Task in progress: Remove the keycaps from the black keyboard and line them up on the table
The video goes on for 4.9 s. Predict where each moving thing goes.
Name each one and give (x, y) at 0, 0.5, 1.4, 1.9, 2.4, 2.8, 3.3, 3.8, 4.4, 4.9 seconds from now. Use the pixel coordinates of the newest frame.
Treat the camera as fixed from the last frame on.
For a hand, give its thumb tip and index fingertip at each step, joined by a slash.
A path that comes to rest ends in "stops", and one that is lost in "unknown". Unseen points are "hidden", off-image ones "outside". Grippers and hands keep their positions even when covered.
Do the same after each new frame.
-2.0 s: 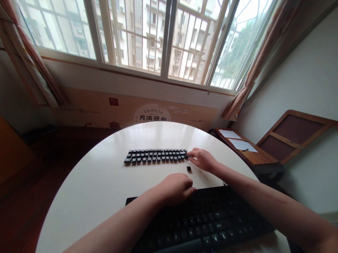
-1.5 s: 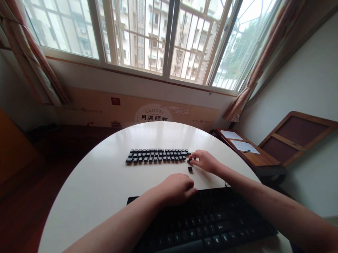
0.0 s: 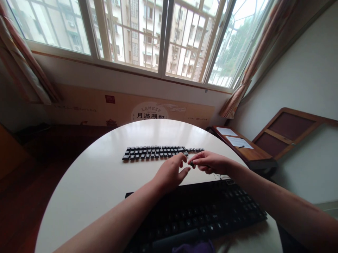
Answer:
wire keycap puller: hidden hidden hidden hidden hidden hidden hidden hidden (209, 143) (248, 180)
black keycap: (192, 164) (191, 164) (195, 169) (203, 161) (197, 156) (191, 153) stops
left hand: (189, 170)/(188, 166) (191, 168)/(193, 165) (196, 172)/(196, 161) (193, 179)/(193, 181) (192, 181)/(192, 184) stops
right hand: (193, 164)/(188, 164) (195, 161)/(194, 161) (196, 173)/(194, 168) (205, 164)/(203, 161) (198, 158)/(197, 155) (192, 155)/(191, 154) (193, 147)/(189, 147) (188, 150)/(185, 149) (208, 134)/(199, 137) (241, 170)/(243, 183)

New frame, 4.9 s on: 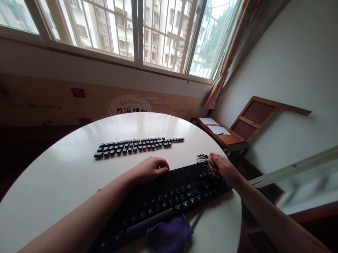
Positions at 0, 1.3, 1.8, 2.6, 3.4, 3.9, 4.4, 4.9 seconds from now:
wire keycap puller: (215, 161) (215, 165) (195, 178) (182, 168) (200, 158) (209, 153) (216, 163) (219, 167)
black keycap: hidden hidden (175, 169) (169, 163) (172, 143) stops
left hand: (168, 170)/(168, 172) (169, 170)/(168, 172) (177, 173)/(173, 179) (172, 167)/(178, 169) (165, 163)/(160, 170) (166, 167)/(161, 172) stops
right hand: (210, 153)/(212, 164) (213, 153)/(214, 164) (187, 179)/(189, 188) (173, 166)/(165, 165) (172, 146)/(171, 145) (208, 140)/(200, 152) (210, 153)/(213, 164) (215, 159)/(217, 171)

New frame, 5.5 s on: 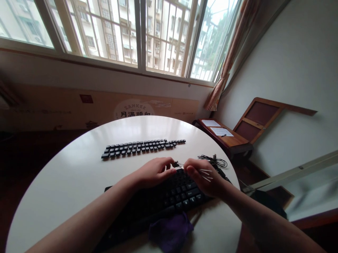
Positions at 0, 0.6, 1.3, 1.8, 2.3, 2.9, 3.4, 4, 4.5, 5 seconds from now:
wire keycap puller: (192, 169) (195, 164) hidden hidden hidden (225, 162) (221, 160) (224, 167) (223, 164) (192, 175)
black keycap: (175, 164) (167, 161) (180, 151) (177, 144) stops
left hand: (176, 170)/(173, 170) (167, 166)/(166, 171) (171, 166)/(172, 162) (171, 172)/(171, 173) (172, 173)/(171, 174) (172, 170)/(172, 171) (172, 170)/(172, 171) (172, 170)/(172, 171) (172, 171)/(172, 172) (176, 167)/(173, 171)
right hand: (188, 168)/(189, 177) (187, 160)/(178, 159) (181, 155)/(180, 153) (179, 147)/(177, 144) (191, 135)/(188, 138) (222, 153)/(223, 165) (216, 151)/(219, 163) (220, 158)/(222, 171) (221, 153)/(222, 166) (188, 175)/(188, 183)

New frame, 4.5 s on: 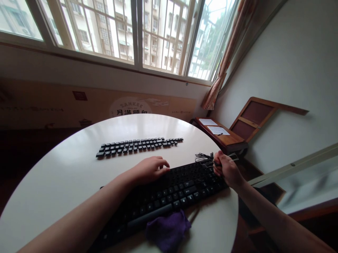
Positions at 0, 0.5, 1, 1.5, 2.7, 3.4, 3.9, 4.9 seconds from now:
wire keycap puller: (220, 162) (189, 174) (186, 168) hidden (220, 153) (218, 156) (222, 162) (184, 161)
black keycap: hidden (171, 162) (171, 164) (183, 147) (178, 142) stops
left hand: (169, 169)/(169, 171) (173, 165)/(170, 169) (174, 167)/(173, 170) (169, 167)/(167, 171) (169, 164)/(166, 173) (170, 165)/(166, 172) (170, 164)/(166, 172) (168, 159)/(165, 165)
right hand: (218, 151)/(219, 164) (185, 173)/(185, 182) (175, 168)/(168, 164) (184, 147)/(183, 147) (220, 144)/(215, 154) (213, 150)/(216, 161) (218, 156)/(221, 167) (181, 159)/(176, 164)

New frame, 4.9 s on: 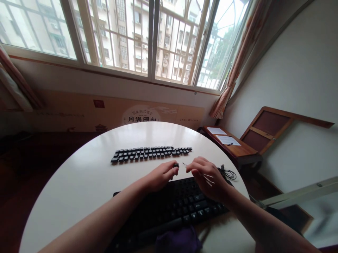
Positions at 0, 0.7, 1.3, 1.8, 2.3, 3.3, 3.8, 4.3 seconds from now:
wire keycap puller: (196, 172) (197, 171) hidden hidden (236, 159) (232, 172) (244, 173) (200, 181)
black keycap: (176, 165) (181, 168) (193, 153) (190, 151) stops
left hand: (179, 168)/(177, 174) (181, 174)/(183, 174) (181, 177)/(178, 182) (181, 178)/(178, 183) (181, 176)/(179, 181) (181, 176)/(179, 180) stops
right hand: (194, 170)/(188, 174) (184, 169)/(180, 166) (195, 155)/(192, 151) (192, 154)/(190, 152) (239, 147)/(224, 155) (225, 168)/(228, 177) (240, 163)/(241, 173) (190, 185)/(191, 188)

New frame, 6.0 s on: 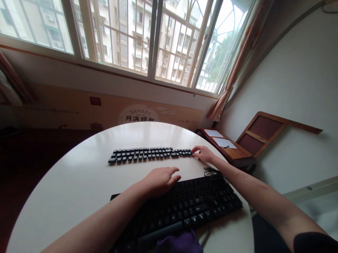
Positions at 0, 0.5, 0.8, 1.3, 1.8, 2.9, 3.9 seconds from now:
wire keycap puller: hidden (236, 159) (252, 183) (244, 182) (241, 183) (250, 185) (243, 179)
left hand: (180, 177)/(179, 171) (180, 176)/(179, 179) (181, 176)/(179, 179) (180, 185)/(179, 181) stops
right hand: (194, 155)/(192, 154) (244, 148)/(227, 149) (249, 177)/(244, 174) (243, 175)/(240, 181) (236, 177)/(235, 185) (249, 179)/(244, 185) (241, 171)/(240, 179)

